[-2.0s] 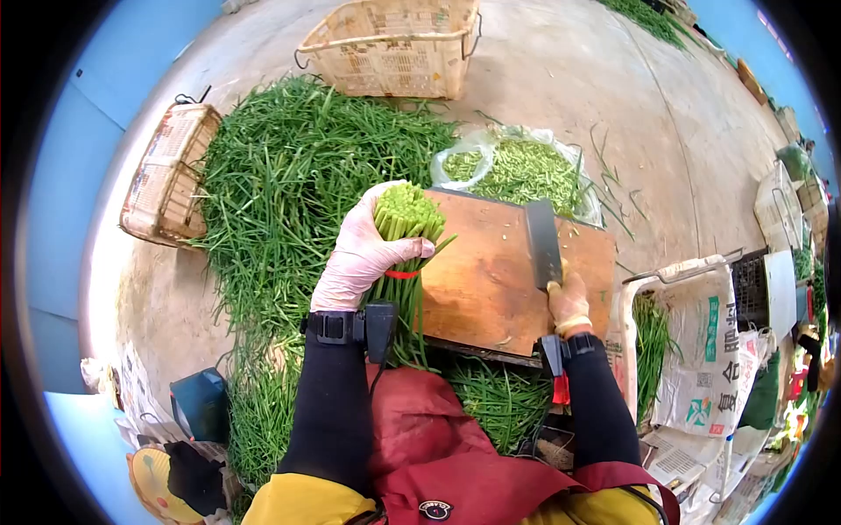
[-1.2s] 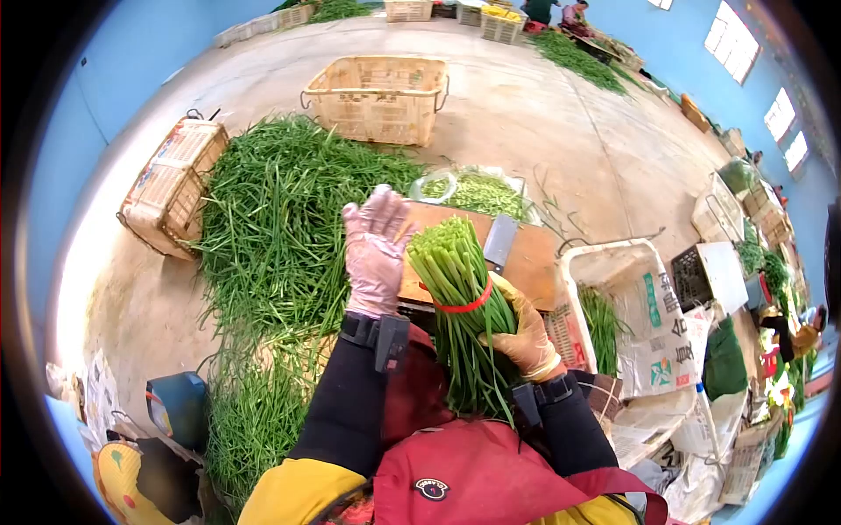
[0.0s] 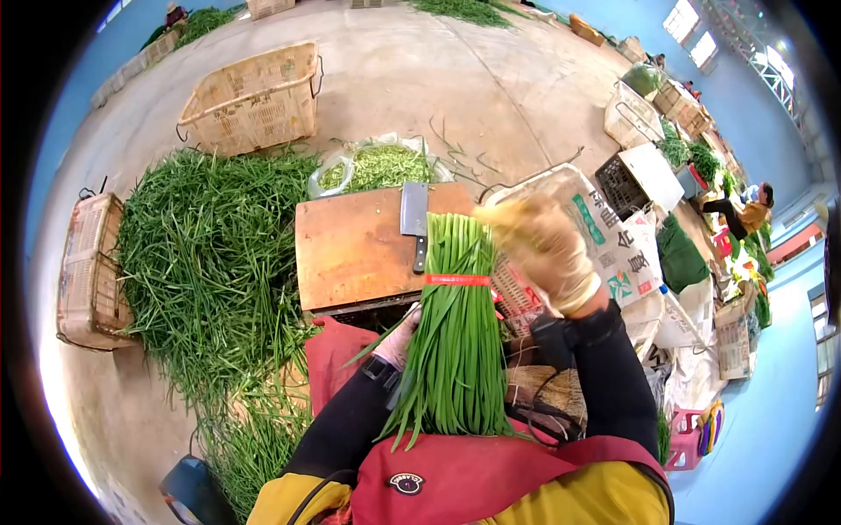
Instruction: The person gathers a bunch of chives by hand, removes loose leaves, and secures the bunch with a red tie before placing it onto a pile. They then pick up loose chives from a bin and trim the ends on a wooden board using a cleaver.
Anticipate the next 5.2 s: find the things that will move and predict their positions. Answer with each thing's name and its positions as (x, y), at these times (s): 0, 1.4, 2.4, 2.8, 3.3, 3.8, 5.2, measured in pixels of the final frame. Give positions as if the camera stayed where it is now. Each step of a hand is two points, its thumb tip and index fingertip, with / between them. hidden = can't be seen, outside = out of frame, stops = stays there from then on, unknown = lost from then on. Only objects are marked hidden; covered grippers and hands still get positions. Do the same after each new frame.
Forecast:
chive bundle tied with red band: (456, 325) (474, 348) (475, 353) (471, 355) (469, 356) (475, 351) (540, 348)
left hand: (419, 306)/(447, 299) (464, 347)/(485, 336) (460, 362)/(484, 349) (459, 358)/(481, 347) (441, 372)/(462, 357) (467, 369)/(478, 337) (624, 379)/(625, 308)
right hand: (501, 230)/(489, 215) (560, 314)/(554, 281) (644, 345)/(643, 309) (592, 334)/(589, 313) (692, 236)/(688, 238) (633, 347)/(649, 299) (554, 416)/(564, 373)

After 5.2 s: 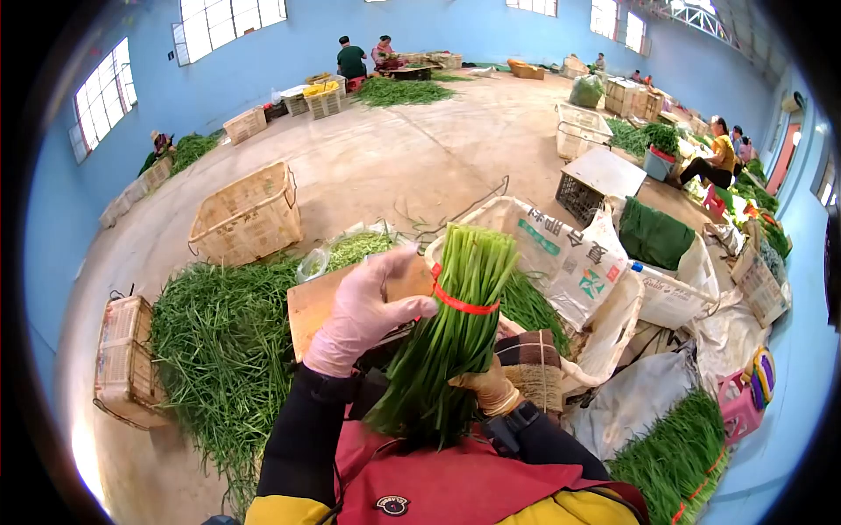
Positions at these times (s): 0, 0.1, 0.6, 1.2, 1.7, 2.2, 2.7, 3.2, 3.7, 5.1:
chive bundle tied with red band: (451, 336) (450, 337) (525, 335) (653, 517) outside hidden hidden hidden hidden hidden
red tie strip: hidden hidden hidden hidden hidden hidden hidden (429, 312) (390, 293) (368, 294)
left hand: (432, 302)/(416, 252) (466, 275)/(454, 217) (461, 190)/(472, 188) (480, 260)/(482, 248) (446, 271)/(447, 262) (417, 305)/(419, 297) (388, 332)/(385, 319) (398, 329)/(398, 323) (354, 285)/(384, 287) (385, 275)/(383, 275)
right hand: (447, 378)/(449, 340) (449, 382)/(451, 341) (547, 376)/(561, 336) (664, 518)/outside outside (568, 513)/(564, 511) (527, 332)/(520, 321) (437, 317)/(441, 316) (417, 287)/(412, 292) (474, 283)/(482, 272)

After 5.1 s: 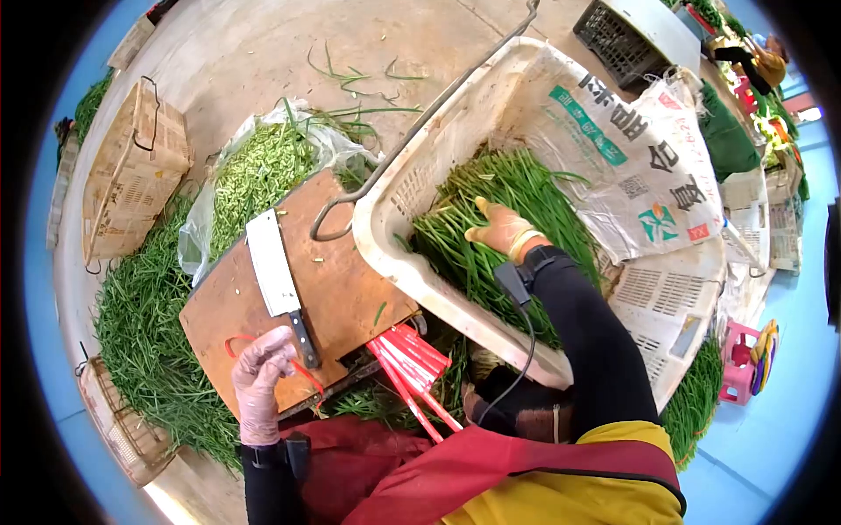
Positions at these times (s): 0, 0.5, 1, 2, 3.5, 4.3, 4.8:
red tie strip: (272, 348) (273, 349) (273, 351) (250, 344) stops
untied bunch of long chives: hidden (471, 255) (462, 255) (489, 264) (617, 298) (766, 339) hidden
left hand: (279, 354)/(279, 331) (324, 346)/(321, 326) (325, 354)/(323, 327) (399, 305)/(402, 267) (453, 245)/(448, 244) outside/(469, 515) unknown
right hand: (470, 231)/(482, 195) (424, 246)/(443, 195) (442, 239)/(442, 213) (470, 262)/(446, 227) (686, 310)/(682, 263) unknown

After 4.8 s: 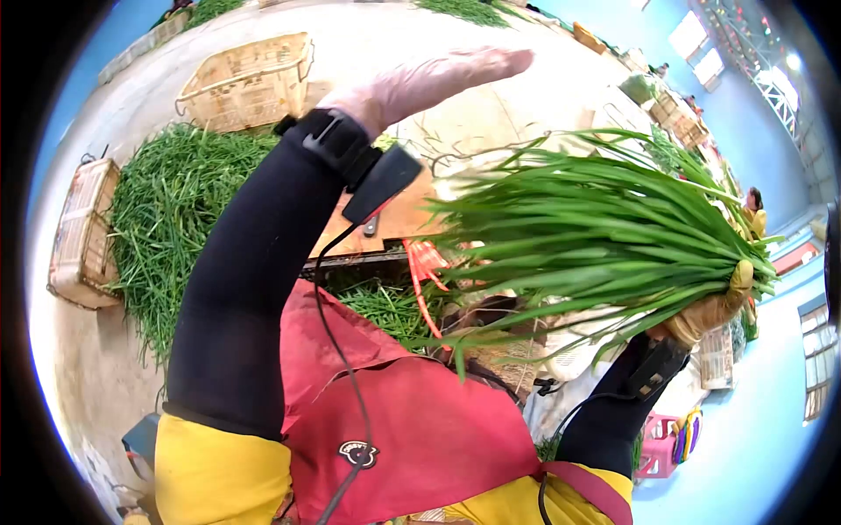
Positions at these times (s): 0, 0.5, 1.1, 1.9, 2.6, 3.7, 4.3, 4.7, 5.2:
untied bunch of long chives: (611, 243) (494, 301) (462, 308) (325, 345) (333, 244) (305, 252) (300, 180) (350, 191) (306, 192)
left hand: (497, 64)/(521, 66) (390, 227)/(447, 257) (409, 419)/(437, 378) (259, 381)/(245, 318) (286, 192)/(297, 177) (170, 174)/(178, 143) (139, 137)/(166, 91) (197, 128)/(205, 105) (137, 126)/(154, 102)
right hand: (745, 264)/(733, 214) (665, 254)/(660, 190) (572, 251)/(563, 210) (387, 317)/(377, 305) (466, 300)/(464, 280) (424, 328)/(419, 327) (396, 343)/(423, 275) (387, 283)/(397, 257) (391, 347)/(391, 326)

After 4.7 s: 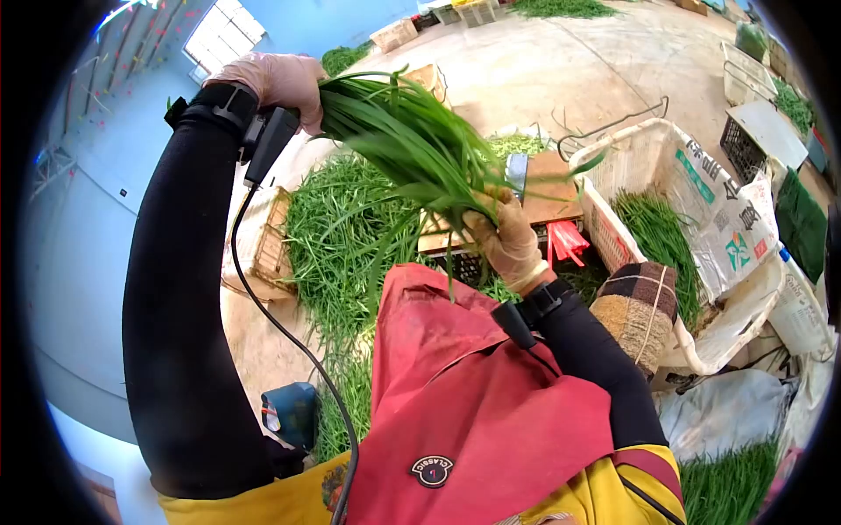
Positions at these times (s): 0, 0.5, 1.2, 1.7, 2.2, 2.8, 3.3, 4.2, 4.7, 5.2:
untied bunch of long chives: (407, 142) (387, 151) (417, 172) (422, 179) (429, 134) (415, 242) (411, 271) (422, 269) stops
left hand: (306, 121)/(313, 114) (278, 126)/(285, 117) (316, 133)/(322, 128) (330, 151)/(341, 138) (285, 130)/(296, 121) (334, 279)/(339, 269) (366, 323)/(368, 320) (372, 321)/(380, 311) (371, 321)/(375, 314) (368, 316)/(370, 309)
right hand: (467, 217)/(464, 190) (513, 310)/(518, 293) (491, 215)/(489, 210) (511, 240)/(504, 231) (488, 261)/(483, 238) (529, 251)/(524, 254) (502, 275)/(493, 252) (456, 260)/(453, 245) (570, 216)/(551, 212) (459, 252)/(458, 246)

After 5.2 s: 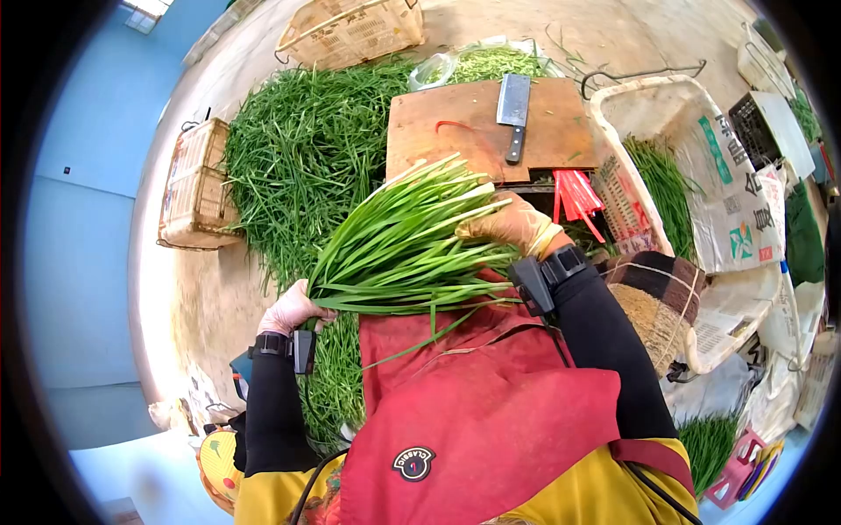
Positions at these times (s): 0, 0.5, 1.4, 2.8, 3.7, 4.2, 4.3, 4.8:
untied bunch of long chives: (405, 244) (396, 249) (397, 250) (403, 255) (404, 256) (404, 261) (401, 262) (403, 268)
left hand: (336, 309)/(337, 299) (330, 307)/(333, 298) (329, 314)/(333, 301) (331, 309)/(333, 299) (324, 296)/(331, 280) (323, 293)/(334, 275) (322, 296)/(333, 278) (321, 303)/(326, 284)
right hand: (462, 229)/(456, 214) (454, 241)/(463, 241) (453, 240)/(456, 224) (521, 244)/(524, 244) (484, 194)/(484, 201) (466, 225)/(483, 226) (469, 221)/(478, 221) (498, 232)/(503, 231)

